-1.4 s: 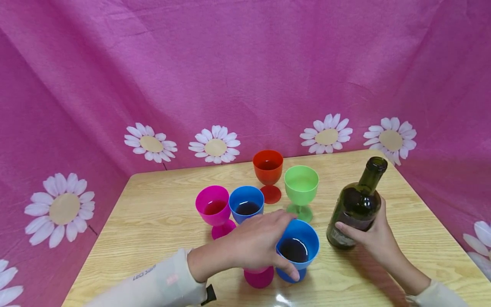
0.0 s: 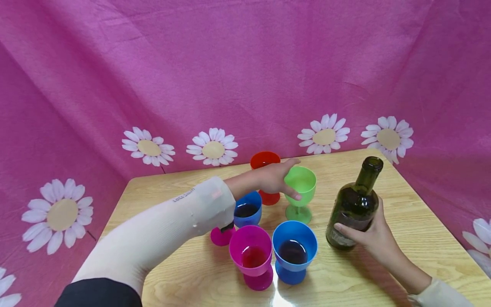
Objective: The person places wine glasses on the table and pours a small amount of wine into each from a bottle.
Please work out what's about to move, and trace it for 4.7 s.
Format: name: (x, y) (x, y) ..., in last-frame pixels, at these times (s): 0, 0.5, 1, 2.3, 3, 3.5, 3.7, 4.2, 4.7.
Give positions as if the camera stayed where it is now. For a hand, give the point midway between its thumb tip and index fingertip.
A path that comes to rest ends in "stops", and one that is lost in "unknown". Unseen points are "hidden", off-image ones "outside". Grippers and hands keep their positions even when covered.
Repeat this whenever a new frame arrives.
dark green glass wine bottle: (354, 209) (355, 209) (358, 202) (377, 191) (385, 185) (388, 183) (389, 183) (390, 181) (392, 180)
right hand: (347, 204) (348, 203) (351, 195) (361, 189) (367, 183) (369, 180) stops

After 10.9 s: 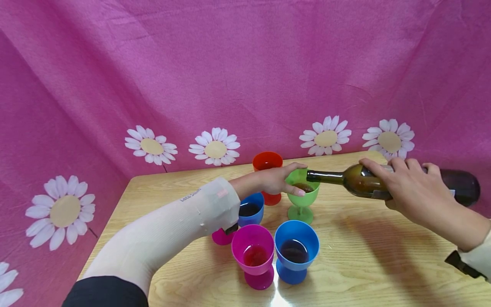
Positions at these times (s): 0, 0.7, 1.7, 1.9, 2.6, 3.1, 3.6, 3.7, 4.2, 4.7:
dark green glass wine bottle: (392, 183) (380, 190) (348, 188) (347, 189) (346, 192) (346, 194) (351, 197) (351, 197) (351, 197) hidden
right hand: (369, 181) (364, 186) (344, 185) (343, 185) (341, 186) (342, 188) (346, 190) stops

